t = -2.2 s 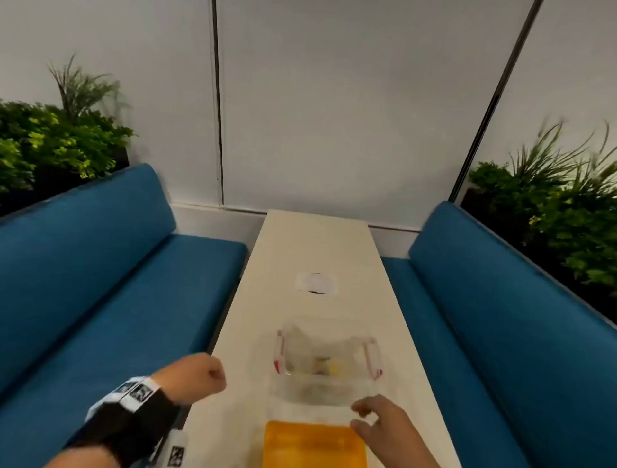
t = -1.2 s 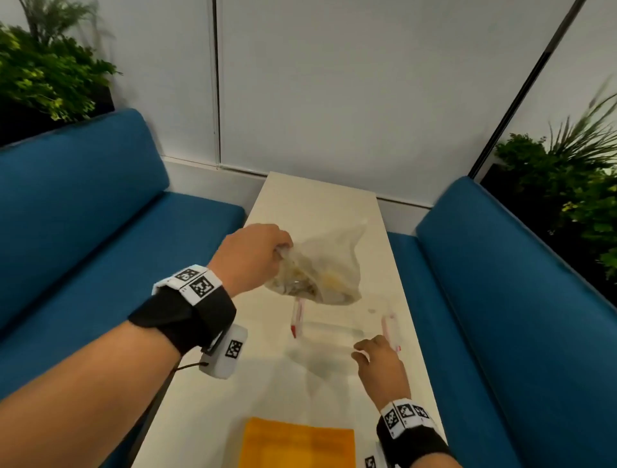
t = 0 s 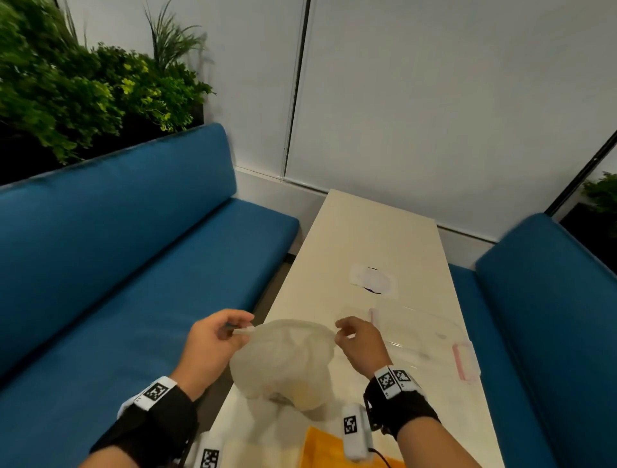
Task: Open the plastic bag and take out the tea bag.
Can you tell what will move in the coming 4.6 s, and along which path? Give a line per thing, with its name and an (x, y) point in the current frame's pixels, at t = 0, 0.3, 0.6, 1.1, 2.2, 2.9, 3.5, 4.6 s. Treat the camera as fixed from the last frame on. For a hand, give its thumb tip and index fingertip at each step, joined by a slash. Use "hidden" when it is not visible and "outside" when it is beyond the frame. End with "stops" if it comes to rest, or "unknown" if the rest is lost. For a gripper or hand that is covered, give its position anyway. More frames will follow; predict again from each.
translucent plastic bag: (284, 365) (289, 367) (287, 371) (267, 380) (291, 324) (289, 376) (287, 383) (288, 373)
left hand: (250, 334)/(252, 320) (241, 331)/(244, 324) (245, 330)/(248, 324) (226, 342)/(230, 336) (246, 272)/(247, 290) (256, 378)/(273, 377) (245, 339)/(262, 355) (272, 403)/(274, 336)
right hand: (339, 337)/(335, 326) (360, 334)/(356, 335) (327, 330)/(326, 317) (284, 333)/(283, 336) (355, 292)/(356, 302) (342, 395)/(341, 395) (328, 357)/(329, 366) (317, 344)/(311, 343)

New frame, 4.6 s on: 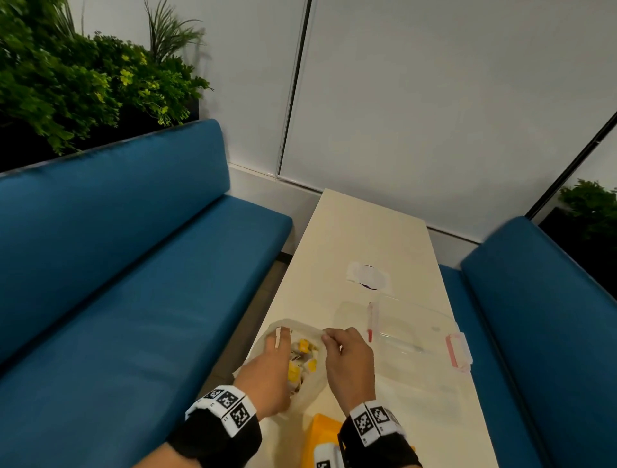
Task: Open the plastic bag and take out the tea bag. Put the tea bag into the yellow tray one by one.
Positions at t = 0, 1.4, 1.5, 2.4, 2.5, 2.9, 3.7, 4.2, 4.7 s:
translucent plastic bag: (299, 362) (300, 362) (301, 360) (322, 347) (323, 352) (331, 361) (289, 364) stops
bunch of tea bags: (302, 359) (309, 371) (309, 370) (305, 336) (305, 338) (306, 340) (301, 370) (294, 389) (286, 390)
left hand: (284, 390)/(284, 327) (304, 374)/(306, 375) (305, 368)/(303, 372) (304, 323)/(318, 306) (307, 322)/(314, 304) (307, 318)/(311, 303) (299, 351)/(311, 350) (300, 359)/(319, 368) (291, 365)/(303, 364)
right hand: (327, 334)/(321, 333) (335, 346)/(325, 346) (336, 345)/(326, 345) (344, 335)/(336, 338) (342, 338)/(336, 339) (331, 362)/(337, 330) (314, 373)/(311, 348) (295, 388)/(305, 377) (287, 396)/(297, 366)

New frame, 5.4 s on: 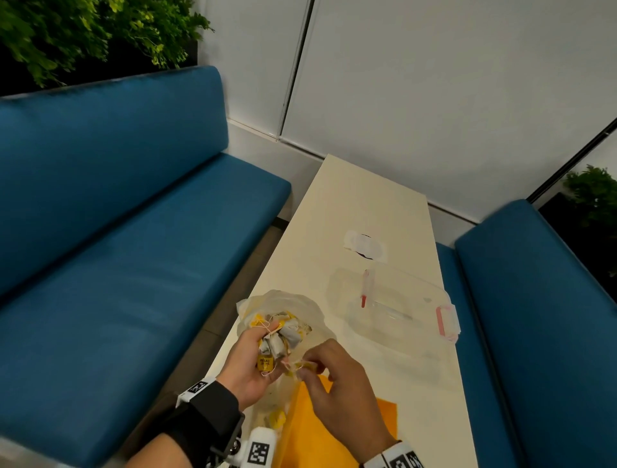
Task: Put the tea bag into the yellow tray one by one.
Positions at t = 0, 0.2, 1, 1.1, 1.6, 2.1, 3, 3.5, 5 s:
bunch of tea bags: (277, 343) (272, 348) (281, 446) (284, 456) outside outside (220, 449) (227, 430) (291, 418)
tea bag with yellow tag: (302, 368) (315, 377) (318, 396) (316, 393) (307, 389) (303, 389) hidden hidden (309, 388)
tea bag with yellow tag: (276, 419) (276, 419) (276, 419) (276, 419) (276, 419) (276, 419) (260, 406) (252, 400) (316, 400)
left hand: (279, 321)/(287, 322) (278, 324)/(284, 325) (297, 428)/(293, 427) (298, 439)/(297, 436) (302, 462)/(305, 454) outside/(306, 459) (236, 436)/(244, 436) (244, 413)/(249, 415) (300, 395)/(307, 404)
right hand: (298, 371)/(300, 368) (313, 376)/(313, 375) (330, 386)/(332, 396) (324, 384)/(322, 390) (309, 385)/(310, 387) (302, 379)/(308, 382) (275, 407)/(265, 406) (270, 387)/(264, 389) (309, 402)/(304, 395)

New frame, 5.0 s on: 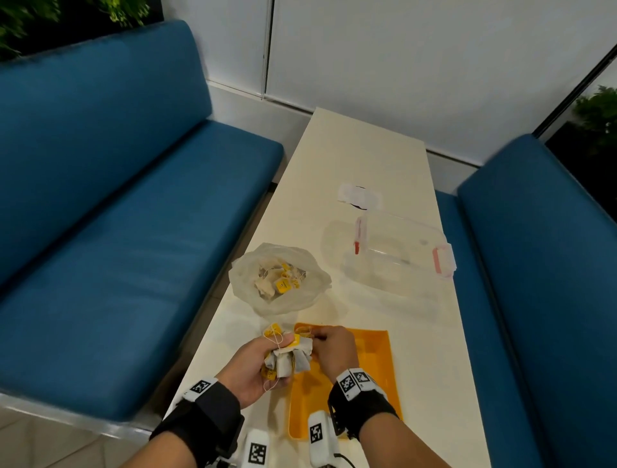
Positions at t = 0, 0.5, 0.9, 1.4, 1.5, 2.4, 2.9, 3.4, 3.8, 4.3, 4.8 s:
bunch of tea bags: (287, 356) (286, 355) (297, 360) (295, 363) (293, 362) (280, 348) (283, 337) (280, 341) (278, 348) (281, 337) (272, 338)
left hand: (294, 335)/(303, 343) (295, 335)/(303, 344) (308, 340)/(311, 343) (309, 346)/(309, 349) (307, 344)/(308, 350) (289, 327)/(297, 329) (287, 314)/(297, 317) (288, 317)/(300, 315) (287, 325)/(296, 327) (289, 312)/(296, 309) (284, 319)/(293, 308)
right hand: (308, 344)/(303, 338) (306, 342)/(308, 353) (298, 331)/(294, 317) (297, 322)/(294, 319) (294, 323)/(293, 321) (303, 318)/(297, 316) (312, 325)/(304, 322) (306, 313)/(298, 312) (315, 303)/(311, 304) (297, 311)/(286, 308) (268, 325)/(275, 312)

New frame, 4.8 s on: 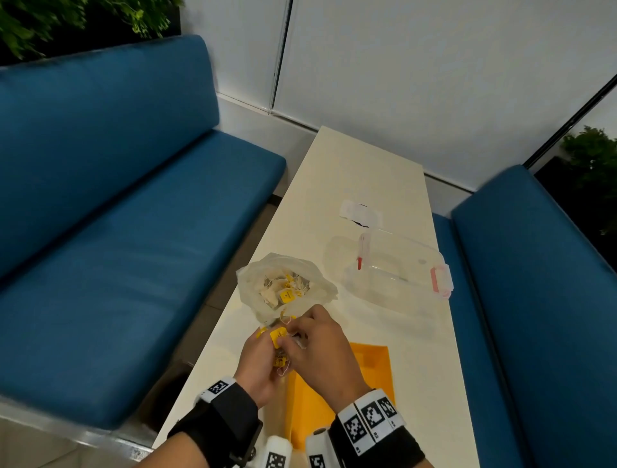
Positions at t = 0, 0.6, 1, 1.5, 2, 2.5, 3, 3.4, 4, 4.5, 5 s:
bunch of tea bags: (280, 347) (292, 347) (282, 355) (296, 354) (299, 349) (298, 346) (300, 347) (291, 347) (278, 372) (281, 377) (278, 378)
tea bag with yellow tag: hidden (305, 328) (337, 326) (334, 325) (332, 324) (337, 319) (330, 334) (331, 328) (307, 360) stops
left hand: (291, 329)/(299, 318) (294, 322)/(301, 317) (284, 332)/(292, 331) (306, 338)/(310, 333) (305, 333)/(315, 326) (310, 335)/(310, 323) (312, 336)/(315, 321) (298, 333)/(303, 322) (285, 356)/(287, 349) (291, 363)/(293, 357) (288, 363)/(292, 358)
right hand: (278, 334)/(284, 321) (308, 326)/(309, 326) (344, 330)/(340, 318) (341, 326)/(340, 313) (333, 329)/(337, 321) (351, 317)/(347, 314) (339, 332)/(334, 324) (343, 328)/(344, 329) (309, 364)/(305, 364) (311, 358)/(310, 353) (318, 358)/(316, 353)

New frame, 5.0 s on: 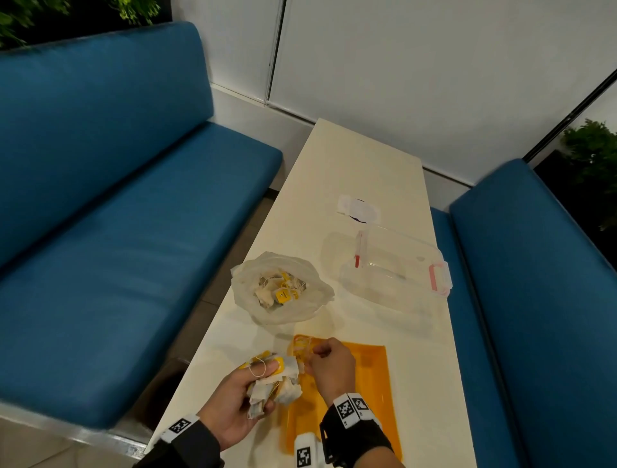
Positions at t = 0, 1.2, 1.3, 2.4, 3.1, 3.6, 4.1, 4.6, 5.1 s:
bunch of tea bags: (273, 382) (281, 375) (281, 375) (267, 387) (274, 392) (275, 397) (288, 393) (270, 396) (264, 401)
tea bag with yellow tag: hidden (302, 355) (304, 353) (307, 387) (301, 372) stops
tea bag with yellow tag: hidden hidden hidden hidden hidden hidden (292, 361) (315, 338) (304, 382)
left hand: (284, 367)/(288, 361) (289, 356)/(301, 351) (288, 357)/(301, 354) (274, 361)/(281, 361) (281, 367)/(290, 368) (285, 375)/(293, 375) (298, 373)/(305, 367) (285, 372)/(293, 371) (283, 380)/(289, 378)
right hand: (314, 359)/(312, 353) (298, 365)/(300, 353) (301, 363)/(309, 356) (313, 392)/(314, 385) (305, 375)/(303, 364) (310, 369)/(312, 360) (296, 366)/(291, 355) (315, 343)/(319, 343) (307, 389)/(311, 383)

